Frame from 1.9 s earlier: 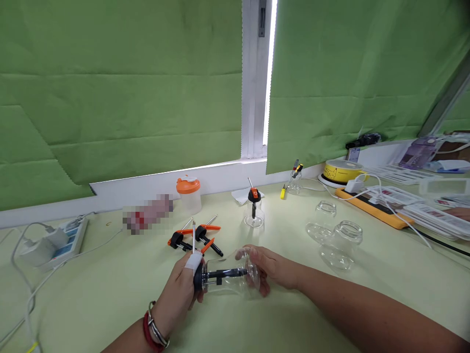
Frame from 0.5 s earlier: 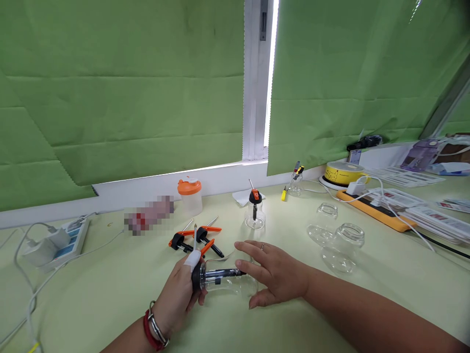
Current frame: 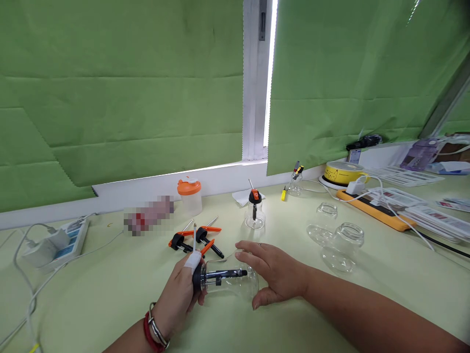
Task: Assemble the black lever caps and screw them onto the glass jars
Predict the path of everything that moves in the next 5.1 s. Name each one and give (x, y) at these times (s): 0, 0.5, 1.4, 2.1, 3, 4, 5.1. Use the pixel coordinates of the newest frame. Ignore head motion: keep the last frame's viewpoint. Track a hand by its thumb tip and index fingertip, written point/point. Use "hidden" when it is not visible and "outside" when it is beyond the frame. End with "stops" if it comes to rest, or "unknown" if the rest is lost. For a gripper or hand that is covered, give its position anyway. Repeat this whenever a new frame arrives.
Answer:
clear glass jar: (234, 279) (234, 279) (234, 278) (234, 278) (241, 272) (277, 216) (279, 212)
black cap with orange lever: (198, 277) (199, 277) (200, 279) (201, 281) (230, 275) (278, 197) (280, 197)
black cap with orange lever: (202, 234) (202, 234) (202, 234) (202, 234) (202, 234) (201, 234) (219, 275)
left hand: (200, 249)/(206, 272) (201, 251)/(206, 272) (203, 254)/(206, 274) (203, 255)/(201, 278) (221, 290)/(220, 274) (210, 264)/(219, 245) (219, 289)/(234, 264)
right hand: (254, 314)/(235, 254) (257, 304)/(237, 249) (254, 265)/(235, 251) (247, 247)/(235, 258) (243, 286)/(230, 253) (273, 215)/(283, 197) (255, 273)/(242, 266)

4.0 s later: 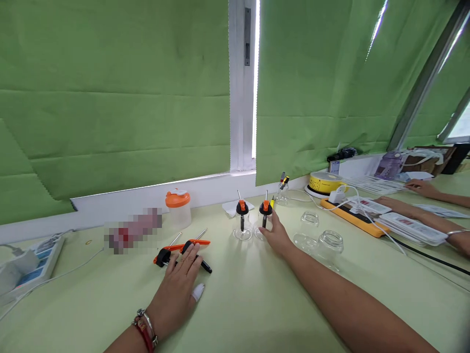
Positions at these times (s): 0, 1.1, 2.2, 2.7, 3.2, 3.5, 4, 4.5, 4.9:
clear glass jar: (328, 252) (328, 252) (258, 264) (249, 260) (251, 257) (252, 260) (238, 272) (233, 280) (234, 281)
black cap with orange lever: (189, 248) (206, 291) (207, 293) (200, 281) (190, 269) (192, 271) (201, 280) (204, 284) (204, 285)
left hand: (198, 280)/(207, 259) (206, 307)/(222, 279) (209, 309)/(214, 281) (203, 293)/(209, 271) (196, 279)/(194, 259) (198, 281)/(197, 261) (209, 291)/(208, 268) (213, 299)/(212, 272) (214, 297)/(211, 273)
right hand: (261, 226)/(271, 208) (243, 287)/(229, 281) (253, 261)/(248, 233) (254, 288)/(240, 256) (261, 275)/(252, 244) (260, 274)/(253, 247) (244, 292)/(238, 258) (237, 301)/(232, 262) (235, 302)/(231, 262)

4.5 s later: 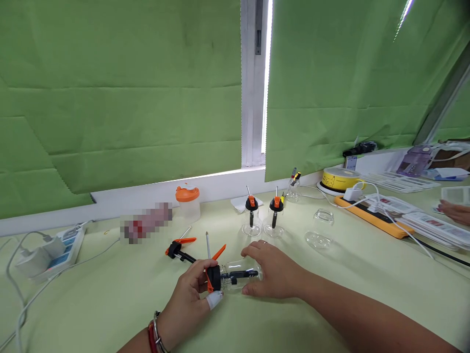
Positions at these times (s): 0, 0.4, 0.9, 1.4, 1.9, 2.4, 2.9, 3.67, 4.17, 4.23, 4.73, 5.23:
clear glass jar: (242, 276) (243, 277) (239, 277) (235, 286) (232, 284) (234, 288) (239, 288) (238, 291) (241, 293) (241, 293) (234, 294) (233, 293)
black cap with orange lever: (214, 278) (214, 280) (208, 284) (201, 287) (195, 283) (198, 289) (203, 293) (204, 296) (205, 299) (205, 299) (197, 294) (195, 292)
left hand: (222, 293)/(221, 266) (224, 291)/(220, 267) (212, 265)/(214, 271) (220, 280)/(216, 284) (214, 279)/(210, 281) (198, 266)/(208, 282) (204, 272)/(204, 297) (211, 273)/(204, 299) (212, 273)/(206, 299) (213, 273)/(207, 298) (200, 262)/(206, 289) (201, 262)/(205, 292)
right hand: (246, 296)/(241, 258) (245, 297)/(240, 258) (241, 295)/(235, 257) (238, 299)/(230, 273) (250, 309)/(241, 294) (250, 318)/(242, 288) (256, 316)/(243, 255) (246, 260)/(238, 264) (246, 255)/(240, 271) (245, 254)/(240, 272) (245, 325)/(236, 265) (246, 311)/(240, 307)

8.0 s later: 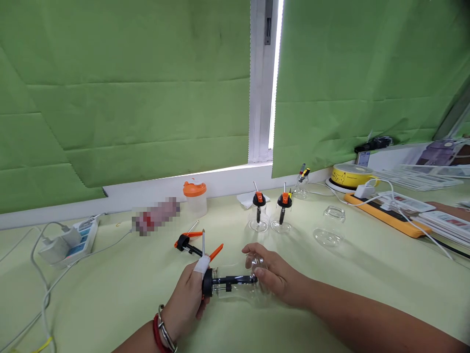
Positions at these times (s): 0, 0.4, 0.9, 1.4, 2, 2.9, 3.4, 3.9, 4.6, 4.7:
clear glass jar: (241, 282) (243, 284) (238, 275) (239, 280) (241, 276) (241, 275) (243, 276) (244, 277) (238, 273) (240, 276)
right hand: (255, 269)/(244, 255) (252, 249)/(245, 266) (256, 278)/(246, 239) (258, 315)/(244, 273) (260, 304)/(247, 249) (259, 278)/(246, 244) (256, 262)/(245, 250) (254, 255)/(244, 257) (257, 300)/(245, 257) (260, 305)/(247, 248)

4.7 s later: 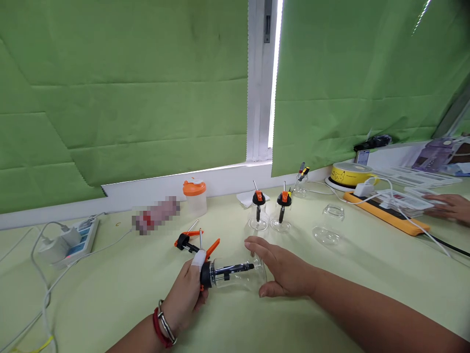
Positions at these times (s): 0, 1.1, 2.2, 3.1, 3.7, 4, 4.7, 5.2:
clear glass jar: (239, 273) (242, 274) (240, 274) (240, 272) (242, 273) (242, 271) (245, 261) (250, 239)
black cap with orange lever: (206, 275) (210, 278) (205, 276) (207, 275) (209, 278) (209, 277) (216, 252) (239, 216)
left hand: (207, 253)/(208, 270) (211, 255)/(209, 276) (209, 250)/(213, 276) (210, 255)/(208, 276) (210, 255)/(209, 272) (210, 257)/(208, 275) (223, 266)/(218, 246) (227, 278)/(220, 248)
right hand: (260, 301)/(247, 245) (257, 249)/(245, 254) (259, 303)/(248, 267) (259, 287)/(246, 243) (261, 284)/(248, 243) (260, 284)/(247, 245) (255, 274)/(244, 239) (257, 252)/(252, 226)

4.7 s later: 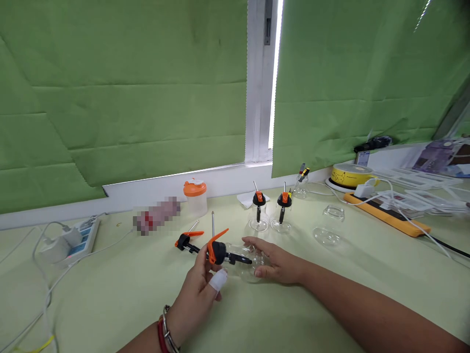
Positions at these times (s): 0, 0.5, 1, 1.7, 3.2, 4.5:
clear glass jar: (245, 262) (250, 240) (249, 225) (231, 215) (239, 211) (239, 215)
black cap with orange lever: (217, 253) (240, 216) (253, 204) (236, 205) (238, 197) (236, 197)
black cap with orange lever: (183, 241) (183, 241) (183, 241) (183, 241) (193, 251) (197, 253)
clear glass jar: (330, 226) (330, 226) (330, 226) (330, 226) (330, 226) (315, 229)
left hand: (224, 267)/(219, 247) (227, 278)/(221, 249) (226, 280)/(222, 251) (224, 271)/(220, 250) (205, 254)/(202, 239) (205, 264)/(205, 247)
right hand: (255, 275)/(245, 239) (257, 253)/(252, 226) (259, 240)/(255, 230) (227, 219)/(228, 204) (232, 234)/(227, 217) (305, 240)/(314, 226)

